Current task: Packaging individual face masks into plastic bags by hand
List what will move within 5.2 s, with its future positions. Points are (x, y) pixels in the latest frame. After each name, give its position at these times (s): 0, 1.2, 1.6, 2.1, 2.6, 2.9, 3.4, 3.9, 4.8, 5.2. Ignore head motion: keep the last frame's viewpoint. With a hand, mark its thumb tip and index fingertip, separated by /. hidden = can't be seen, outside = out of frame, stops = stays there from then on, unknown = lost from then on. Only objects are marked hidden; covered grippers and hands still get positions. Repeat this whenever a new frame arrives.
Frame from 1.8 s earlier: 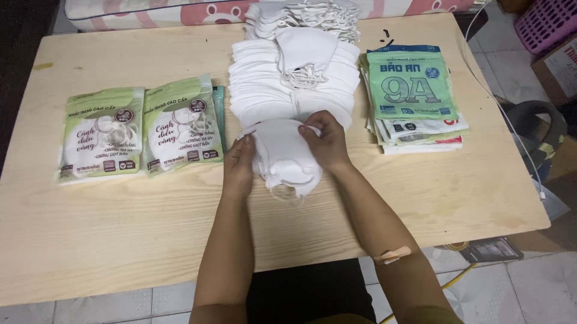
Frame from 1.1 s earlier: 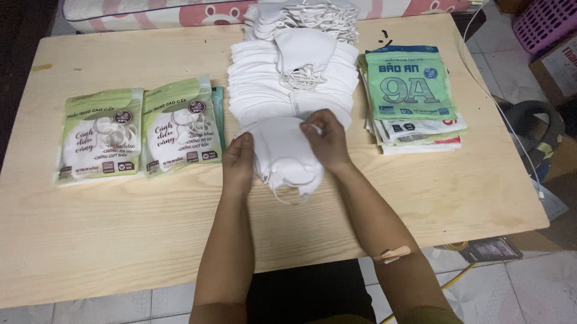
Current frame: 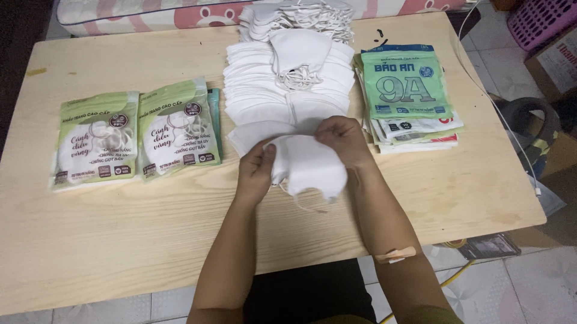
stack of white face masks: (302, 164) (275, 146) (273, 145) (273, 146) (276, 150) (275, 152) (283, 153) (236, 148) (267, 152) (273, 155)
white face mask: (307, 164) (275, 143) (273, 143) (273, 143) hidden hidden hidden hidden hidden hidden
white face mask: hidden (315, 123) (316, 121) (323, 133) (280, 146) (285, 141) (286, 151) hidden hidden hidden
left hand: (272, 146)/(281, 134) (256, 146)/(269, 138) (248, 144)/(258, 132) (252, 146)/(259, 134) (255, 138)/(266, 140) (251, 138)/(255, 133) (257, 141)/(260, 132) (182, 143)/(190, 141) (236, 139)/(237, 136) (248, 141)/(252, 135)
right hand: (315, 135)/(318, 131) (326, 122)/(336, 109) (334, 110)/(343, 108) (333, 116)/(344, 112) (291, 132)/(296, 126) (302, 126)/(308, 121) (297, 136)/(299, 127) (288, 136)/(290, 120) (318, 128)/(336, 91) (315, 128)/(324, 103)

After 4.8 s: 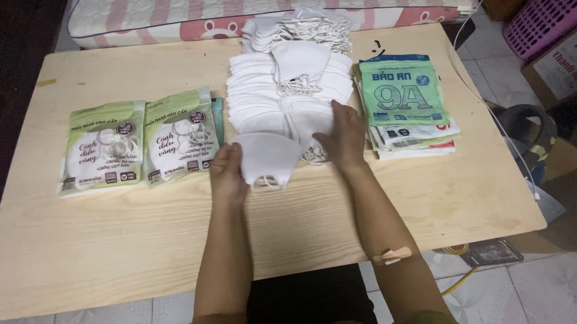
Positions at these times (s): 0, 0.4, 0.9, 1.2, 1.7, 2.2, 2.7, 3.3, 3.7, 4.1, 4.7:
stack of white face masks: (267, 158) (272, 161) (272, 163) (279, 165) (279, 165) (277, 164) (274, 165) (279, 168) stops
white face mask: (312, 120) (308, 126) (315, 132) (283, 162) (280, 162) (278, 162) hidden hidden hidden hidden hidden
white face mask: hidden hidden hidden hidden (304, 123) (308, 132) (310, 151) (281, 166) (279, 163) hidden hidden
white face mask: hidden hidden hidden hidden hidden hidden hidden (308, 124) (302, 130) (307, 144) (280, 164)
left hand: (236, 146)/(237, 144) (248, 148)/(252, 142) (250, 150)/(253, 145) (252, 150)/(257, 145) (255, 150)/(258, 143) (251, 150)/(254, 143) (253, 150)/(255, 145) (258, 151)/(259, 144) (254, 151)/(255, 145) (254, 150)/(256, 144) (258, 150)/(259, 144)
right hand: (316, 135)/(332, 100) (313, 136)/(322, 111) (328, 123)/(334, 119) (289, 151)/(292, 145) (302, 134)/(309, 123) (321, 126)/(326, 120) (311, 134)/(315, 124) (289, 147)/(290, 142) (311, 133)/(319, 121) (315, 131)/(317, 126) (284, 149)/(286, 144)

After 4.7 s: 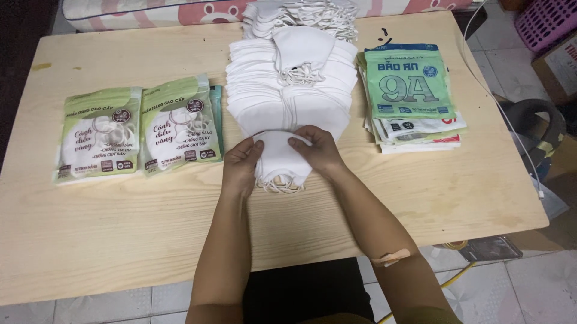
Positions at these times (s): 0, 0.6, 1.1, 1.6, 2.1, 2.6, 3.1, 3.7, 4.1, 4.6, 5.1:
white face mask: (317, 112) (314, 117) (316, 131) (287, 156) (286, 155) hidden hidden hidden hidden hidden hidden
white face mask: hidden hidden hidden (316, 114) (316, 114) (330, 101) (287, 153) (286, 154) hidden hidden hidden
white face mask: hidden hidden hidden hidden hidden hidden (314, 111) (314, 111) (319, 112) (293, 149) (286, 153)
right hand: (289, 141)/(291, 135) (324, 124)/(333, 102) (325, 122)/(331, 117) (292, 145)/(295, 142) (323, 124)/(339, 96) (349, 106)/(354, 104) (297, 142)/(299, 139) (322, 124)/(335, 102) (338, 111)/(345, 109) (301, 139)/(305, 135) (298, 137)/(301, 134)

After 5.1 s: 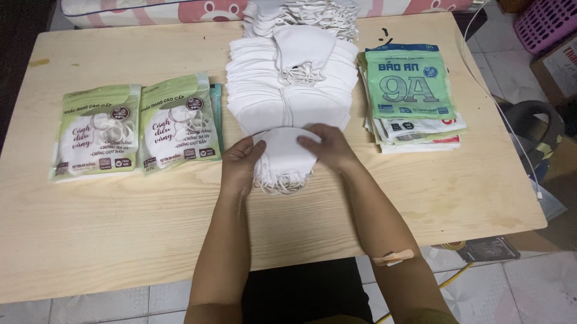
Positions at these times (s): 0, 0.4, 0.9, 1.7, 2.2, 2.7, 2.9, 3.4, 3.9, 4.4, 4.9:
stack of white face masks: (285, 157) (285, 158) (281, 160) (285, 160) (285, 160) (286, 159) (285, 158) (276, 154) (274, 158) (270, 146) (274, 153)
white face mask: (316, 109) (316, 109) (317, 121) (287, 156) (287, 155) hidden hidden hidden hidden hidden hidden
white face mask: hidden hidden hidden (309, 110) (315, 114) (292, 145) (287, 152) hidden hidden hidden hidden
left hand: (266, 141)/(263, 135) (265, 142)/(262, 136) (262, 141)/(260, 135) (266, 142)/(262, 131) (266, 143)/(262, 132) (263, 142)/(260, 133) (266, 141)/(262, 132) (253, 137)/(245, 126) (258, 137)/(253, 124) (235, 132)/(236, 141) (246, 141)/(247, 126)
right hand: (298, 137)/(302, 135) (323, 124)/(335, 104) (318, 122)/(327, 113) (322, 119)/(331, 110) (337, 111)/(337, 107) (308, 130)/(311, 126) (302, 137)/(304, 134) (291, 151)/(287, 120) (284, 169)/(275, 132) (294, 164)/(298, 152) (280, 172)/(284, 158)

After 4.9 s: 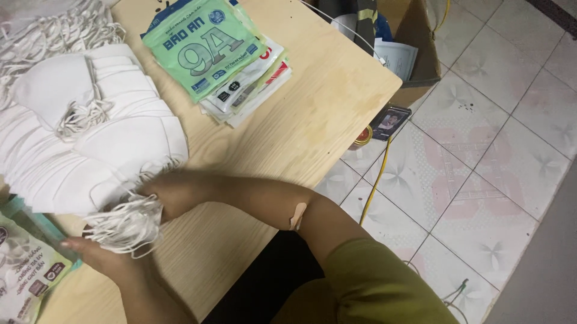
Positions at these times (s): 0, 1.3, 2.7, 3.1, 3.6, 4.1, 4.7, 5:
stack of white face masks: (124, 219) (148, 220) (113, 245) (120, 246) (119, 246) (128, 238) stops
left hand: (62, 247)/(72, 217) (127, 218)/(121, 211) (50, 231)/(96, 212) (61, 230)/(102, 214) (54, 231)/(97, 218) (71, 230)/(108, 221) (70, 229)/(107, 215) (68, 229)/(109, 211)
right hand: (148, 228)/(146, 210) (142, 216)/(121, 193) (132, 219)/(102, 194) (127, 244)/(110, 236) (129, 233)/(110, 227) (139, 237)/(117, 222) (133, 240)/(108, 223) (128, 224)/(101, 218)

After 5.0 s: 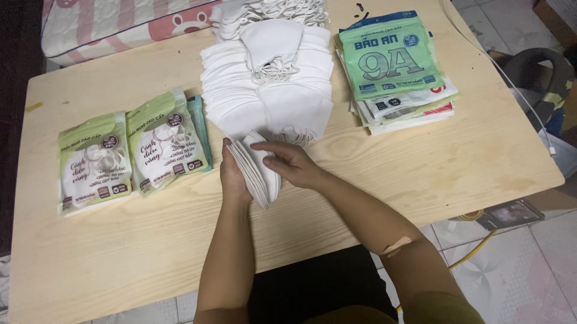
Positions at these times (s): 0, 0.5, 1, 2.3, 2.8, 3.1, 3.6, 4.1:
stack of white face masks: (254, 168) (256, 169) (256, 169) (259, 168) (260, 168) (251, 161) (269, 149) (263, 140)
left hand: (225, 139)/(250, 143) (227, 137)/(248, 142) (229, 133)/(249, 141) (231, 135)/(248, 142) (231, 135)/(249, 144) (230, 122)/(251, 122) (247, 138)/(239, 135) (261, 156)/(240, 133)
right hand: (264, 159)/(252, 144) (267, 158)/(255, 142) (266, 162)/(255, 139) (266, 160)/(253, 144) (264, 175)/(255, 146) (256, 164)/(247, 140) (273, 148)/(272, 119) (286, 144)/(285, 108)

